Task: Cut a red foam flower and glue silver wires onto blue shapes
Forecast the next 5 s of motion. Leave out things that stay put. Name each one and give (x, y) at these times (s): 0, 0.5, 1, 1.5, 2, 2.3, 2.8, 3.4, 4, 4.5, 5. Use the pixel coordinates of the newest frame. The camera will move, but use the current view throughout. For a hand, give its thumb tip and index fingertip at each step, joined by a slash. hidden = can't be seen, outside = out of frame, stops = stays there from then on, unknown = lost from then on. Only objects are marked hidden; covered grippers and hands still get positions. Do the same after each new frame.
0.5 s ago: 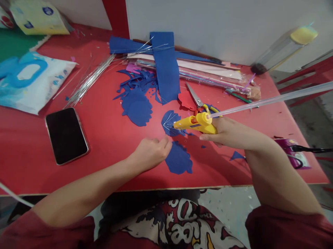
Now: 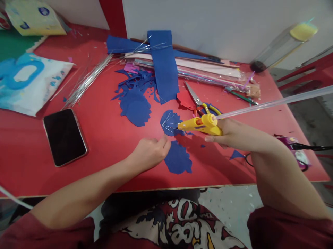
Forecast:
yellow hot glue gun: (202, 124) (207, 125) (212, 126) (203, 122) (196, 122) (198, 119) (207, 121) (208, 111) (212, 112) (214, 109) (215, 111)
long translucent glue stick: (275, 103) (281, 105) (287, 107) (287, 92) (301, 68) (314, 33) (325, 71) (321, 88) (318, 90) (319, 89) (320, 96)
left hand: (164, 145)/(164, 143) (163, 145)/(165, 142) (163, 146)/(165, 142) (168, 135)/(170, 134) (246, 98)/(263, 107) (248, 99)/(261, 101) (239, 108)/(243, 104) (196, 95)/(203, 102) (197, 117)/(205, 122) (192, 112)/(205, 113) (199, 114)/(202, 120)

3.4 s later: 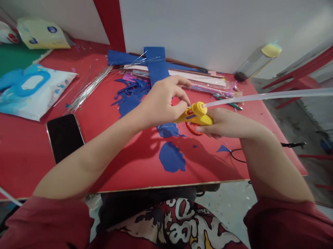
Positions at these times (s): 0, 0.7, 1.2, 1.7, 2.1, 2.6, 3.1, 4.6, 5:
yellow hot glue gun: (196, 114) (199, 115) (201, 112) (201, 114) (199, 113) (187, 119) (179, 122) (183, 124) (187, 126)
long translucent glue stick: (271, 95) (269, 97) (270, 96) (271, 101) (270, 96) (260, 97) (248, 101) (247, 106) (249, 108)
left hand: (183, 101)/(190, 106) (185, 118)/(193, 122) (182, 114)/(193, 115) (186, 115)/(190, 121) (183, 111)/(188, 116) (149, 118)/(155, 118) (149, 123)/(153, 121) (151, 127)/(155, 123) (151, 126)/(155, 122)
right hand: (194, 130)/(200, 131) (195, 131)/(194, 128) (196, 127)/(198, 128) (194, 129)/(201, 130) (194, 129)/(202, 130) (187, 133)/(194, 133) (178, 133)/(182, 131) (182, 136)/(186, 133) (185, 137)/(190, 135)

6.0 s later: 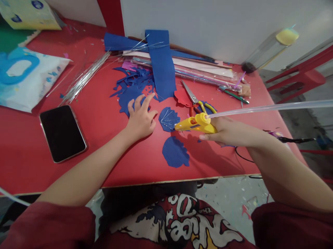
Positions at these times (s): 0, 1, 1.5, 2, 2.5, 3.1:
yellow hot glue gun: (198, 123) (204, 120) (208, 107) (182, 114) (181, 114) (182, 119)
long translucent glue stick: (272, 107) (276, 102) (287, 98) (270, 144) (280, 131) (285, 115)
left hand: (154, 119)/(158, 115) (153, 119)/(157, 114) (160, 120)/(162, 119) (191, 137)/(193, 136) (189, 136)/(187, 135) (184, 134)/(187, 137)
right hand: (195, 137)/(189, 131) (203, 133)/(211, 135) (204, 122)/(214, 130) (184, 124)/(177, 128) (222, 116)/(221, 113) (224, 117)/(220, 119)

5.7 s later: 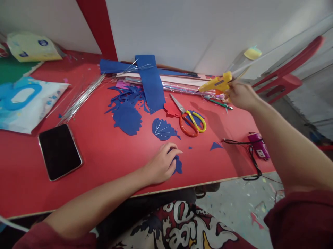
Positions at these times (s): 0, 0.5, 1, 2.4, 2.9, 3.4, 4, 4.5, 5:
yellow hot glue gun: (219, 84) (208, 97) (215, 105) stops
long translucent glue stick: (265, 55) (266, 93) (272, 104) (254, 103) stops
plain blue foam leaf: (178, 165) (178, 165) (178, 165) (170, 152) (171, 112) (165, 121) (162, 129) (163, 130) (161, 136)
left hand: (174, 160)/(182, 154) (174, 161)/(181, 157) (174, 160)/(180, 158) (150, 135)/(154, 135) (156, 153)/(162, 139) (154, 155)/(159, 143) (145, 138)/(147, 138) (145, 139)/(148, 139) (148, 139)/(156, 134)
right hand: (226, 92)/(224, 93) (212, 105)/(214, 106) (219, 113)/(218, 112) (172, 143)/(172, 143) (174, 107)/(176, 100) (169, 116)/(168, 110) (167, 124)/(166, 120) (169, 127)/(172, 121) (165, 130)/(168, 125)

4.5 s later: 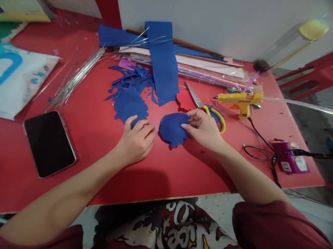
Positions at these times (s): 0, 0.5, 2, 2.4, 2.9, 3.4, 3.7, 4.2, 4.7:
plain blue foam leaf: (173, 129) (171, 138) (172, 130) (172, 130) (171, 130) (171, 129) (167, 125) (168, 127) (171, 130)
left hand: (151, 138)/(154, 137) (155, 140)/(165, 134) (155, 147)/(161, 140) (156, 149)/(164, 140) stops
right hand: (182, 125)/(186, 118) (178, 131)/(181, 123) (176, 122)/(177, 125) (176, 123)/(177, 125) (176, 123)/(177, 125) (176, 123)/(176, 120) (162, 143)/(161, 127) (165, 136)/(167, 120) (171, 129)/(174, 111)

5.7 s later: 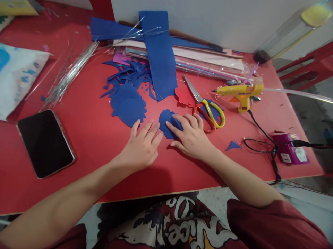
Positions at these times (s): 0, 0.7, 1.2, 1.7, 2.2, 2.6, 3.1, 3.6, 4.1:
left hand: (156, 145)/(163, 133) (162, 148)/(166, 135) (162, 148)/(166, 136) (162, 148)/(164, 137) (162, 148)/(164, 137) (160, 149)/(166, 136) (159, 149)/(166, 137) (160, 154)/(167, 142) (160, 155)/(167, 143)
right hand: (168, 141)/(169, 120) (171, 144)/(175, 122) (171, 148)/(177, 131) (175, 145)/(178, 131) (173, 148)/(174, 131) (170, 156)/(168, 135) (169, 155)/(167, 130) (168, 156)/(165, 127) (167, 153)/(165, 126)

